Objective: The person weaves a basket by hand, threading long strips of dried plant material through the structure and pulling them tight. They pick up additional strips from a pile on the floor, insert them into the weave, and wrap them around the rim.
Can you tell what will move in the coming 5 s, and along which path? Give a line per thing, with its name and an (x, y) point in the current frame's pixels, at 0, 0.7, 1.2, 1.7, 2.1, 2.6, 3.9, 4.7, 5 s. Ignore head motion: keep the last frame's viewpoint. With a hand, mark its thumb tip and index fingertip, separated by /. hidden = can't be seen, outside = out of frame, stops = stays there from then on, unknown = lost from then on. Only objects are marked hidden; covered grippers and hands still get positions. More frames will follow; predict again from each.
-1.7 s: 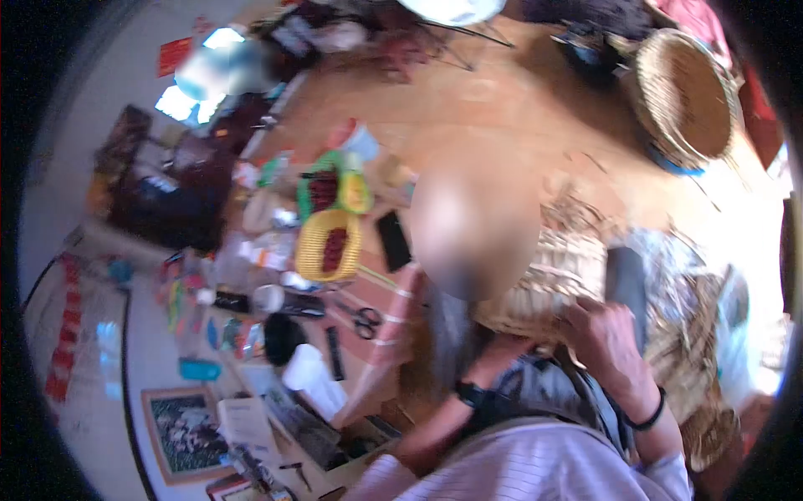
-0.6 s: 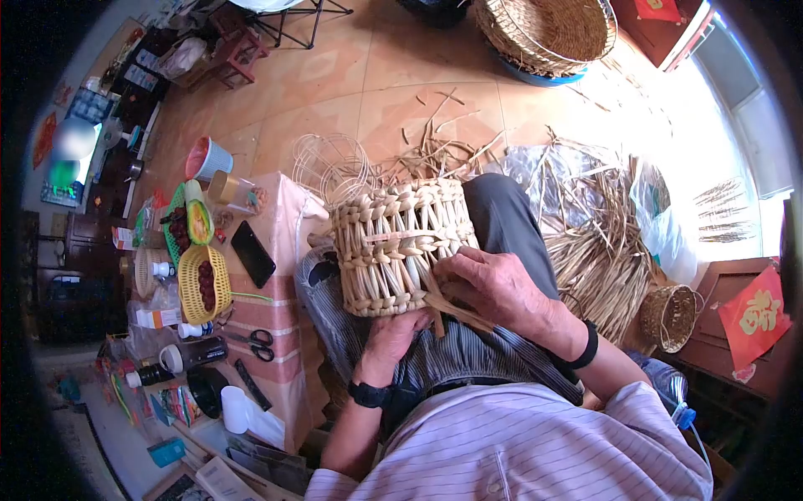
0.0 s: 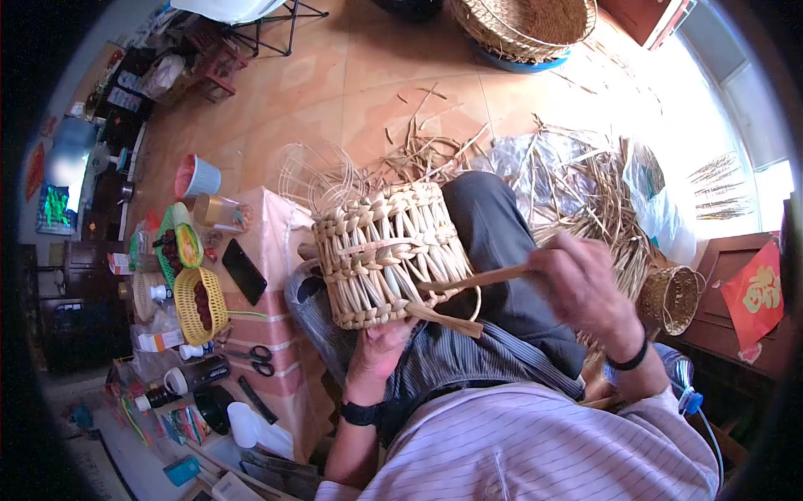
small cylindrical woven basket: (390, 254) (397, 253) (377, 255) (373, 261) (380, 257) (375, 261) (384, 254) (391, 253) (416, 247)
long dried plant strip: (483, 279) (483, 291) (450, 323) (444, 325) (446, 331) (449, 330) (454, 320) (466, 321) (442, 336)
left hand: (398, 328)/(387, 280) (403, 303)/(389, 266) (414, 305)/(398, 265) (416, 301)/(406, 274) (425, 313)/(420, 286) (405, 297)/(419, 276) (429, 302)/(421, 267) (421, 294)/(419, 270) (403, 303)/(404, 284)
right hand: (529, 277)/(535, 264) (449, 335)/(461, 313) (421, 277)/(421, 254) (429, 290)/(424, 277) (420, 285)/(419, 272) (432, 284)/(431, 272) (443, 291)/(447, 271) (460, 283)/(462, 284) (464, 309)/(474, 302)

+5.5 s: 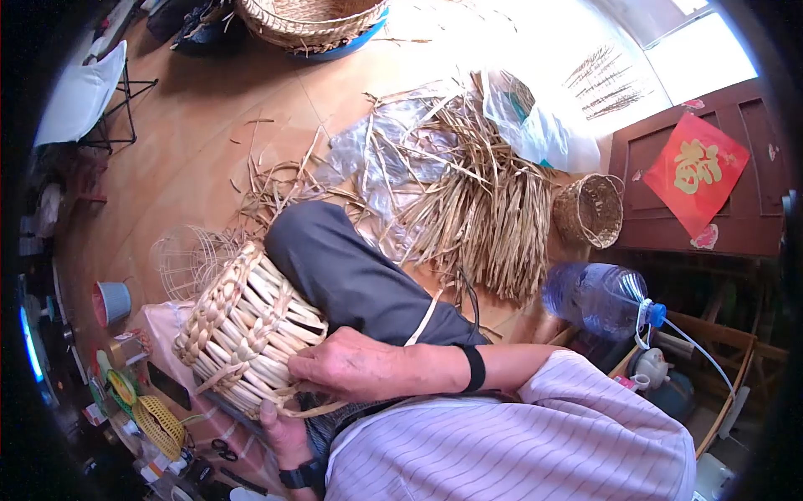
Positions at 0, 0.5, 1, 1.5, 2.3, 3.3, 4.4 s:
long dried plant strip: (329, 407) (386, 389) (389, 391) (392, 399) (396, 396) (396, 402) (398, 390)
long dried plant strip: hidden hidden hidden hidden hidden (434, 212) (448, 231)
left hand: (262, 404)/(265, 370) (253, 408)/(232, 377) (246, 415)/(227, 387) (246, 414)/(238, 390) (237, 416)/(232, 387) (278, 401)/(250, 396) (274, 397)/(240, 392)
right hand: (312, 391)/(312, 374) (462, 291)/(465, 288) (463, 229)/(463, 228) (479, 235)/(483, 230) (491, 251)/(493, 245) (425, 235)/(425, 233) (439, 273)/(440, 274)

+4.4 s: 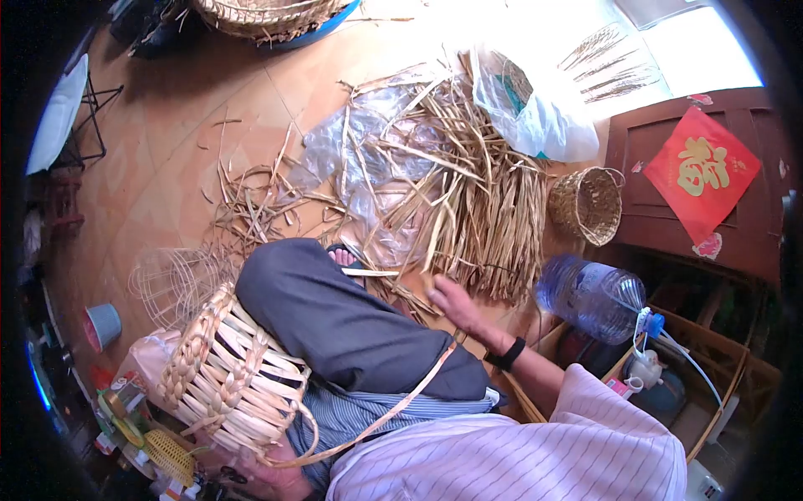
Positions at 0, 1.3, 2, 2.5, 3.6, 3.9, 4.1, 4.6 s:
small cylindrical woven basket: (233, 369) (233, 410) (224, 395) (221, 404) (220, 405) (232, 392) (237, 383) (224, 410)
long dried plant strip: (386, 415) (391, 415) (353, 425) (324, 431) (317, 435) (316, 436) (318, 432) (299, 455)
long dried plant strip: (434, 244) (396, 438) (340, 420) (281, 438) (273, 447) (270, 449) (281, 447) (309, 432)
left hand: (264, 428)/(231, 428) (299, 407)/(277, 388) (296, 425)/(274, 397) (272, 429)/(271, 411) (273, 421)/(280, 403) (267, 430)/(251, 403) (277, 422)/(260, 397) (268, 429)/(247, 400)
right hand: (425, 291)/(427, 291) (293, 486)/(281, 458) (284, 466)/(279, 456) (282, 451)/(269, 448) (272, 456)/(262, 456) (271, 452)/(252, 455) (271, 463)/(254, 465) (287, 461)/(267, 454)

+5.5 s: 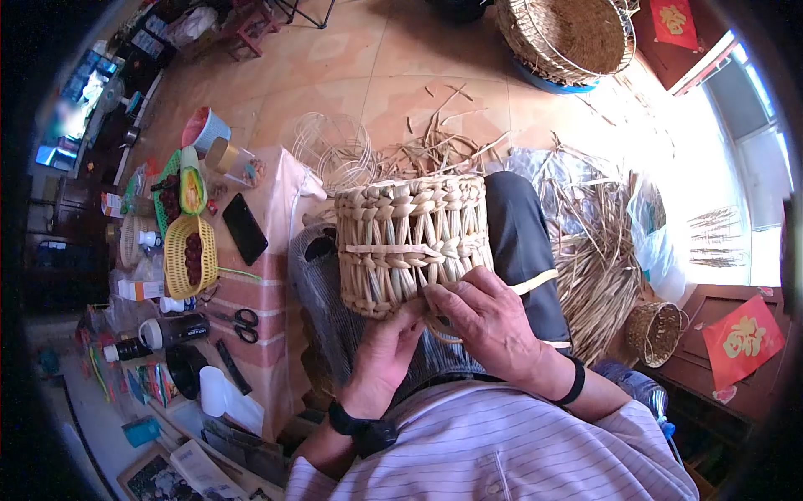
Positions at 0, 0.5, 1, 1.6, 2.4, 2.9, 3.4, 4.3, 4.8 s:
long dried plant strip: (444, 336) (445, 334) (456, 337) (455, 335) (548, 319) (449, 342) (450, 346) (453, 349) (457, 349)
long dried plant strip: (514, 289) (514, 287) (498, 305) (510, 305) (528, 301) (529, 282) (528, 286) (535, 288) (508, 293)
left hand: (413, 307)/(406, 280) (413, 303)/(406, 273) (424, 305)/(418, 269) (425, 307)/(407, 261) (401, 292)/(405, 262) (414, 310)/(424, 278) (435, 316)/(432, 285) (443, 304)/(442, 275) (432, 293)/(430, 266)
right hand: (444, 325)/(432, 286) (453, 322)/(441, 293) (464, 314)/(471, 295) (474, 322)/(473, 303) (445, 337)/(455, 325) (451, 303)/(445, 285) (450, 297)/(447, 290) (448, 309)/(452, 295) (455, 304)/(455, 295)

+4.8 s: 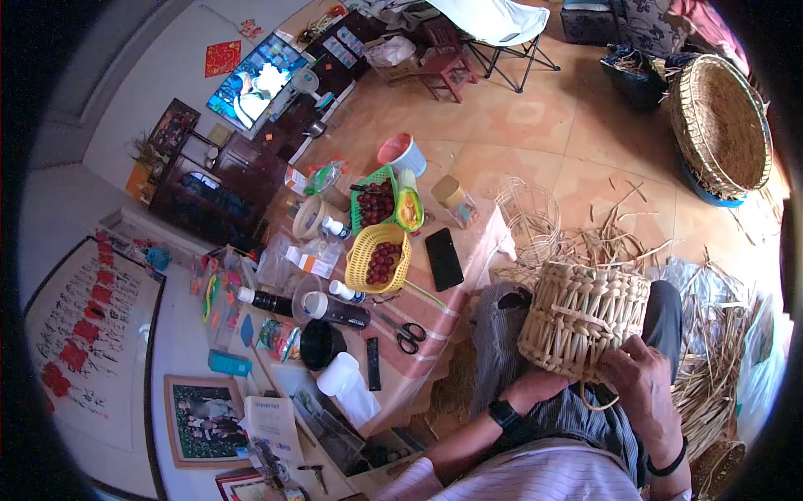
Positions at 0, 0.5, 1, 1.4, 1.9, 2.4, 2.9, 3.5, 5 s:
small cylindrical woven basket: (583, 322) (583, 322) (588, 320) (584, 320) (588, 319) (590, 321) (600, 317) (606, 320) (593, 321)
long dried plant strip: (646, 375) (627, 373) (608, 371) (617, 382) (616, 385) (612, 387) (620, 380) (625, 383) (614, 373)
left hand: (580, 367)/(587, 345) (577, 371)/(579, 346) (568, 363)/(572, 343) (556, 364)/(555, 347) (570, 370)/(572, 356) (567, 392)/(580, 363) (589, 365)/(587, 332) (596, 367)/(590, 330) (594, 376)/(604, 345)
right hand: (610, 373)/(613, 366) (610, 373)/(615, 367) (618, 361)/(623, 352) (623, 366)/(627, 359) (616, 366)/(622, 358) (618, 381)/(619, 364) (624, 372)/(632, 360) (639, 381)/(646, 371) (617, 375)/(627, 363)

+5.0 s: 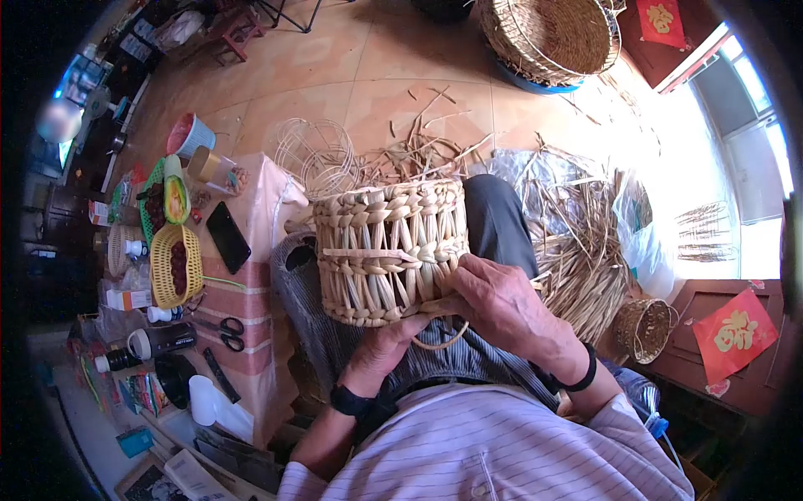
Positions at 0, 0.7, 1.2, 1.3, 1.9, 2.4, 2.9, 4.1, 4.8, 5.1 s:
long dried plant strip: (440, 346) (434, 347) (434, 345) (431, 346) (446, 338) (456, 332) (456, 336) (459, 330) (464, 326) (465, 324)
long dried plant strip: (445, 306) (521, 297) (531, 292) (530, 293) (533, 301) (528, 303) (532, 301) (526, 304) hidden hidden
left hand: (422, 316)/(422, 273) (427, 320)/(422, 283) (426, 312)/(414, 275) (423, 308)/(414, 275) (403, 329)/(408, 300) (423, 311)/(427, 291) (417, 313)/(419, 291) (418, 300)/(417, 275) (422, 296)/(414, 276) (420, 298)/(420, 273)
right hand: (451, 306)/(458, 289) (444, 314)/(446, 302) (447, 306)/(449, 293) (442, 309)/(442, 293) (452, 315)/(444, 300) (441, 313)/(445, 307) (449, 316)/(452, 304) (444, 307)/(448, 300) (449, 306)/(453, 294) (454, 299)/(452, 285)

